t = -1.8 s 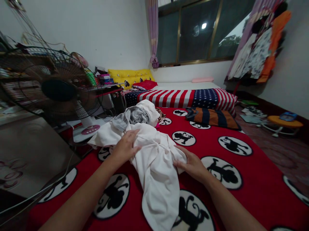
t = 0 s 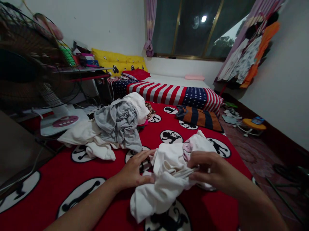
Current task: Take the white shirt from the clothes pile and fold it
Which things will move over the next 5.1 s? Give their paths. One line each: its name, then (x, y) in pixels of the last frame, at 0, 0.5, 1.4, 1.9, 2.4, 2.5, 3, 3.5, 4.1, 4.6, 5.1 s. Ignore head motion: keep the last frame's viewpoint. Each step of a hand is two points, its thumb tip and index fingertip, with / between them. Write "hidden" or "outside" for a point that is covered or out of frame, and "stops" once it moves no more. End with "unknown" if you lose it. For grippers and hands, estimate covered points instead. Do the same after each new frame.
white shirt: (171, 173) (187, 180) (171, 174) (178, 171) (170, 172) (170, 173) (169, 176) (169, 179) (171, 180) (169, 179) (168, 179)
left hand: (155, 181)/(156, 152) (160, 168)/(167, 153) (143, 142)/(143, 140) (144, 152)/(145, 146) (121, 134)/(120, 133) (122, 133)/(125, 132) (154, 162)/(164, 153) (156, 172)/(161, 171) (156, 174)/(162, 171) (153, 160)/(158, 152) (141, 152)/(145, 146)
right hand: (189, 174)/(188, 173) (215, 157)/(218, 157) (188, 158)/(186, 148) (240, 139)/(244, 137) (211, 151)/(209, 147) (210, 152)/(207, 146) (182, 158)/(174, 155) (184, 175)/(178, 177) (182, 158)/(180, 156) (195, 158)/(193, 150) (201, 151)/(200, 153)

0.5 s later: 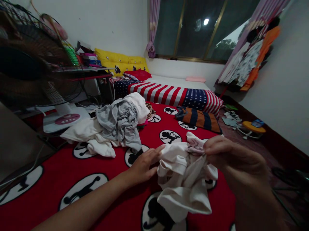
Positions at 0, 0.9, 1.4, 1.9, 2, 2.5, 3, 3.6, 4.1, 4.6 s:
white shirt: (183, 176) (168, 171) (176, 169) (168, 169) (168, 171) (167, 174) (166, 177) (169, 178) (166, 176) (166, 177)
left hand: (158, 166)/(165, 151) (143, 140)/(143, 139) (143, 151)/(145, 144) (122, 132)/(121, 131) (123, 131)/(125, 131) (153, 160)/(163, 152) (154, 170)/(159, 169) (154, 172)/(160, 169) (151, 158)/(157, 151) (141, 151)/(144, 144)
right hand: (209, 154)/(211, 154) (185, 156)/(184, 147) (236, 139)/(240, 137) (208, 151)/(207, 147) (207, 152)/(205, 146) (180, 157)/(172, 154) (182, 173)/(176, 175) (180, 157)/(178, 155) (192, 157)/(191, 150) (199, 151)/(197, 152)

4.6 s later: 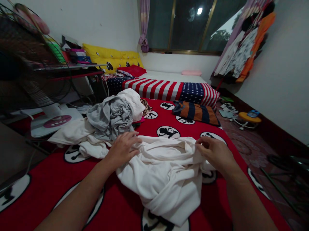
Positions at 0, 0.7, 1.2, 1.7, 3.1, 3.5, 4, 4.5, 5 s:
white shirt: (165, 175) (164, 175) (164, 163) (174, 137) (174, 185) (173, 175) (172, 178) (174, 161) (174, 169)
left hand: (138, 149)/(141, 143) (127, 169)/(133, 161) unknown
right hand: (198, 145)/(197, 147) (202, 160)/(200, 154) (209, 131)/(199, 133) (221, 130)/(235, 116) (235, 219)/(206, 194) (192, 144)/(197, 135) (200, 141)/(201, 142) (214, 137)/(225, 130) (189, 139)/(187, 138)

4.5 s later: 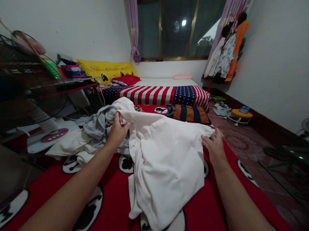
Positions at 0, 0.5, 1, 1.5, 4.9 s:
white shirt: (167, 160) (166, 167) (166, 158) (166, 151) (169, 182)
left hand: (131, 126)/(124, 111) (131, 168)/(135, 167) (126, 177)/(137, 170) (140, 169)/(142, 168) unknown
right hand: (202, 134)/(212, 127) (177, 138)/(176, 137) (169, 198)/(167, 200) (191, 153)/(191, 149) (234, 195)/(225, 190)

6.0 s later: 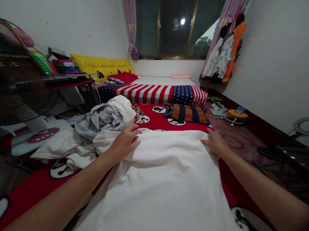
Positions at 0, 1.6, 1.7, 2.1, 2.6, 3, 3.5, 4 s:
white shirt: (164, 180) (161, 188) (161, 188) (164, 179) (164, 169) (163, 176) (159, 181) (162, 182)
left hand: (136, 137)/(142, 134) (137, 147)/(137, 145) (136, 146)/(136, 145) (117, 122)/(117, 123) (144, 113)/(145, 109) (145, 144)/(148, 132) (113, 166)/(112, 167) (114, 171)/(110, 175)
right hand: (203, 138)/(206, 130) (216, 149)/(217, 149) (217, 150)/(218, 150) (236, 148)/(240, 145) (208, 120)/(209, 117) (208, 149)/(207, 136) (230, 224)/(218, 200) (225, 216)/(218, 215)

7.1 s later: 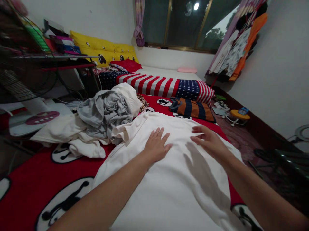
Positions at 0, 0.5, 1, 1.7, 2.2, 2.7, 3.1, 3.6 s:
gray garment: (104, 112) (104, 112) (104, 112) (105, 113) (96, 124) (88, 131) stops
left hand: (171, 145)/(169, 134) (168, 141)/(168, 134) (134, 134)/(139, 130) (121, 137)/(127, 137) (65, 157)/(68, 158) (150, 177)/(154, 159) (148, 162)/(150, 160) (142, 146)/(141, 147)
right hand: (192, 137)/(193, 131) (170, 137)/(171, 134) (168, 139)/(167, 138) (170, 140)/(166, 140) (169, 140)/(165, 139) (170, 141)/(166, 140) (172, 137)/(174, 140) (152, 161)/(155, 158)

